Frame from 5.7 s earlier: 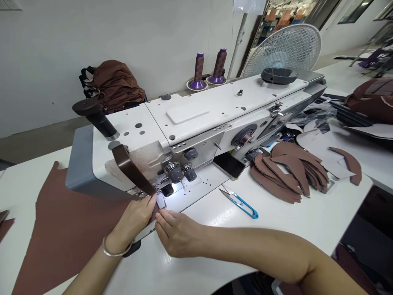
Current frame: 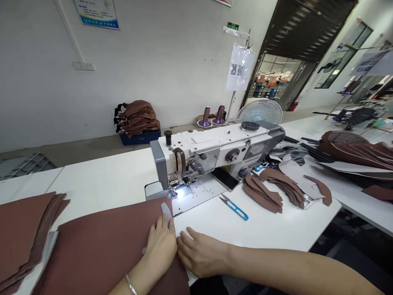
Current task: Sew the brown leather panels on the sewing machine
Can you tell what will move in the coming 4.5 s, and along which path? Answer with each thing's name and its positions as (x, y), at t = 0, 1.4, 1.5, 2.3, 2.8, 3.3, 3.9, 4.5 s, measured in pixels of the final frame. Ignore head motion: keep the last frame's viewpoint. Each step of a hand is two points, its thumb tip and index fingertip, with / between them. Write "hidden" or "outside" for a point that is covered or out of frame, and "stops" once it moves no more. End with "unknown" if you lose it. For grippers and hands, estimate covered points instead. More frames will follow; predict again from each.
large brown leather panel: (104, 250) (129, 225) (130, 225) (129, 226) (126, 226) (133, 219) (129, 220) (128, 210)
curved grey-backed leather strip: (43, 258) hidden hidden hidden (83, 235) (94, 222) (89, 226) (95, 213)
curved grey-backed leather strip: (165, 215) (173, 198) (173, 198) (168, 202) (170, 205) (173, 200) (172, 202) (173, 198)
left hand: (169, 234)/(171, 219) (168, 208)/(171, 199) (168, 208)/(172, 198) (169, 208)/(173, 199) (170, 215)/(173, 210) (174, 207)/(177, 202) (167, 206)/(173, 203) (169, 199)/(173, 199)
right hand: (183, 260)/(179, 248) (178, 226)/(175, 221) (178, 225)/(175, 219) (180, 224)/(176, 220) (181, 229)/(179, 225) (181, 225)/(179, 219) (181, 221)/(178, 216) (181, 221)/(178, 214)

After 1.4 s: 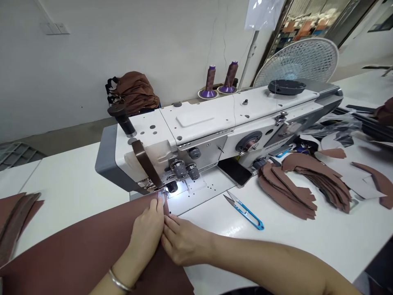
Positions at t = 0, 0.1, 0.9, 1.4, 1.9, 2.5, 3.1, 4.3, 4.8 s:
large brown leather panel: (92, 250) (93, 249) (93, 250) (89, 251) (96, 242) (93, 240) (90, 230) (91, 223) (89, 219)
curved grey-backed leather strip: hidden hidden hidden outside (13, 272) (14, 271) (22, 251) (35, 226) (39, 221)
curved grey-backed leather strip: (161, 198) (162, 199) (156, 204) (158, 207) (160, 203) (161, 204) (161, 201) (166, 200) (162, 202)
left hand: (154, 213)/(160, 199) (154, 213)/(161, 198) (156, 213)/(163, 198) (157, 222)/(163, 212) (160, 214)/(166, 204) (154, 211)/(163, 204) (153, 205)/(161, 201) (160, 204)/(163, 206) (155, 201)/(161, 198)
right hand: (164, 242)/(161, 233) (164, 241)/(161, 231) (166, 239)/(163, 231) (167, 247)/(167, 239) (168, 240)/(166, 230) (169, 235)/(165, 226) (169, 234)/(165, 224) (168, 227)/(163, 217) (170, 234)/(165, 223)

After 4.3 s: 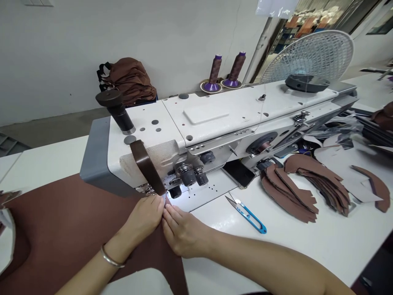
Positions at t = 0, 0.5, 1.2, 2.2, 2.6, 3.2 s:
large brown leather panel: (80, 229) (77, 225) (77, 208) (79, 191) (76, 191) (76, 191)
curved grey-backed leather strip: (7, 238) (11, 232) (22, 205) (30, 183) (21, 184) (21, 186)
left hand: (159, 205)/(162, 207) (153, 202)/(159, 198) (153, 199)/(156, 199) unknown
right hand: (167, 231)/(162, 220) (169, 238)/(164, 227) (160, 240)/(156, 228) (154, 222)/(149, 211) stops

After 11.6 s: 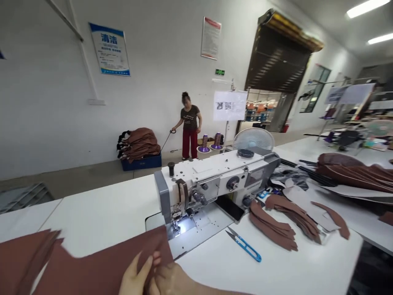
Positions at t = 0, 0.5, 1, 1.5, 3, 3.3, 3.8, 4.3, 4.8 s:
large brown leather panel: (107, 266) outside (108, 289) (120, 284) (127, 283) (138, 267) (127, 272) (126, 270) (126, 260)
curved grey-backed leather strip: hidden (140, 249) (145, 252) (154, 249) (157, 250) (157, 251) (156, 252) (172, 238) (174, 233)
right hand: (148, 287)/(155, 289) outside/(169, 286) (172, 268)/(166, 260) (183, 265)/(176, 259) (184, 261)/(185, 265) (184, 261)/(186, 260) (184, 261)/(184, 259) unknown

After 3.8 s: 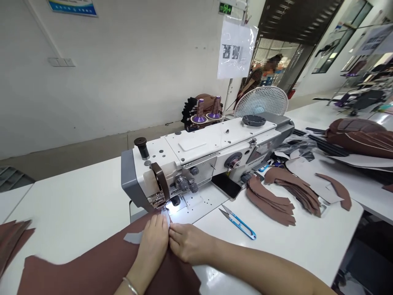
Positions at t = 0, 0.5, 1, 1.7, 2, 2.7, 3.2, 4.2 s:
large brown leather panel: (101, 266) (100, 263) (96, 256) (96, 243) (98, 240) (98, 236) (94, 232) (94, 220)
curved grey-backed leather strip: (140, 237) (158, 220) (160, 216) (162, 212) (164, 212) (164, 213) stops
left hand: (160, 225)/(165, 217) (151, 221)/(162, 214) (155, 220)/(161, 216) (158, 221)/(162, 224) (162, 218)/(165, 222) (163, 219)/(168, 220) (160, 219)/(166, 214) (157, 218)/(163, 215)

